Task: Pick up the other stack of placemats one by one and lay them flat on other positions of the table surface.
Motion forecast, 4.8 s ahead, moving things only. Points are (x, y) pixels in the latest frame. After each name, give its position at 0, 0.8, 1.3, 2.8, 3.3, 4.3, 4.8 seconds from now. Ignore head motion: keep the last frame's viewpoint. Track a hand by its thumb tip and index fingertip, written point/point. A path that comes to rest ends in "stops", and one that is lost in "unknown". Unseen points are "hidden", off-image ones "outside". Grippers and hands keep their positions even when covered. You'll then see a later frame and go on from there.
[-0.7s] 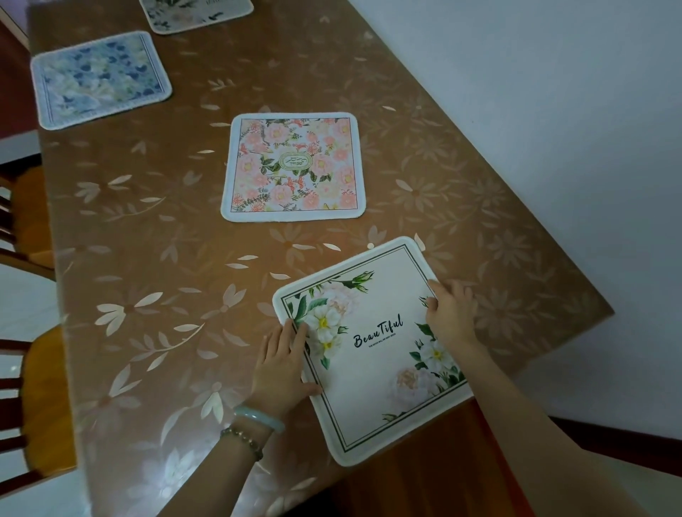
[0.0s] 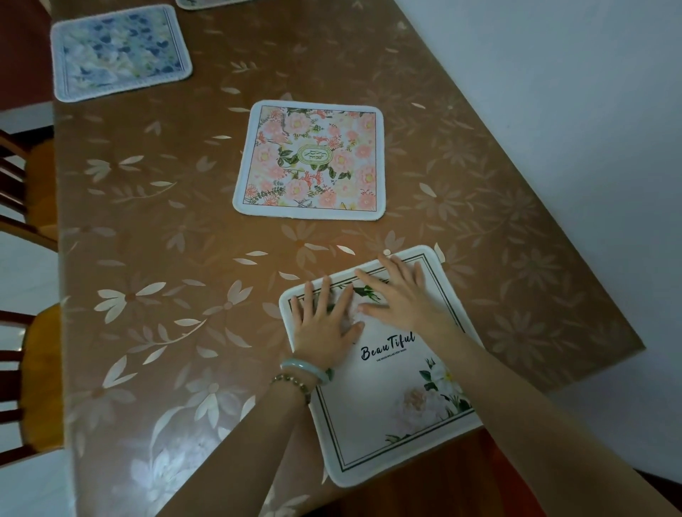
left hand: (362, 318)/(347, 281) (371, 417)/(343, 382) (392, 449)/(381, 404) outside outside (211, 121)/(215, 119) (243, 147)/(249, 147)
right hand: (358, 305)/(359, 268) (425, 387)/(446, 344) (421, 411)/(438, 362) outside outside (340, 166)/(372, 171) unknown

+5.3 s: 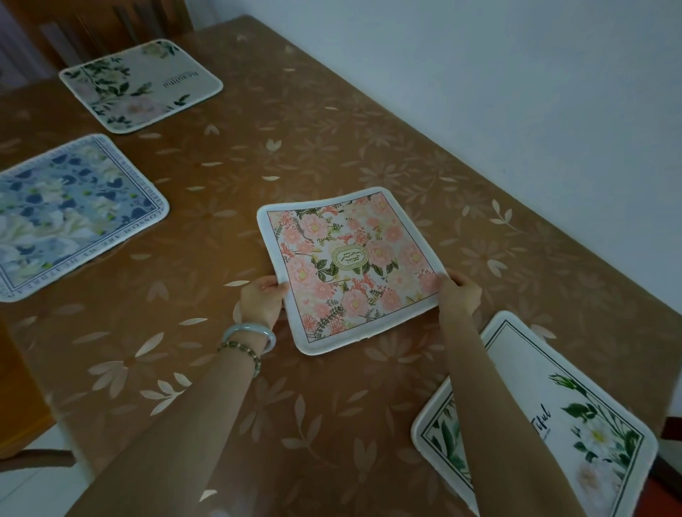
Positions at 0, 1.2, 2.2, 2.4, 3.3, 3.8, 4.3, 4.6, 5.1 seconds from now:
pink floral placemat: (352, 265) (218, 445) (239, 445) (239, 447) (233, 448) stops
left hand: (286, 285)/(289, 284) outside outside outside unknown
right hand: (441, 279)/(439, 271) (350, 424)/(351, 405) (359, 424)/(356, 404) (356, 425)/(357, 405) unknown

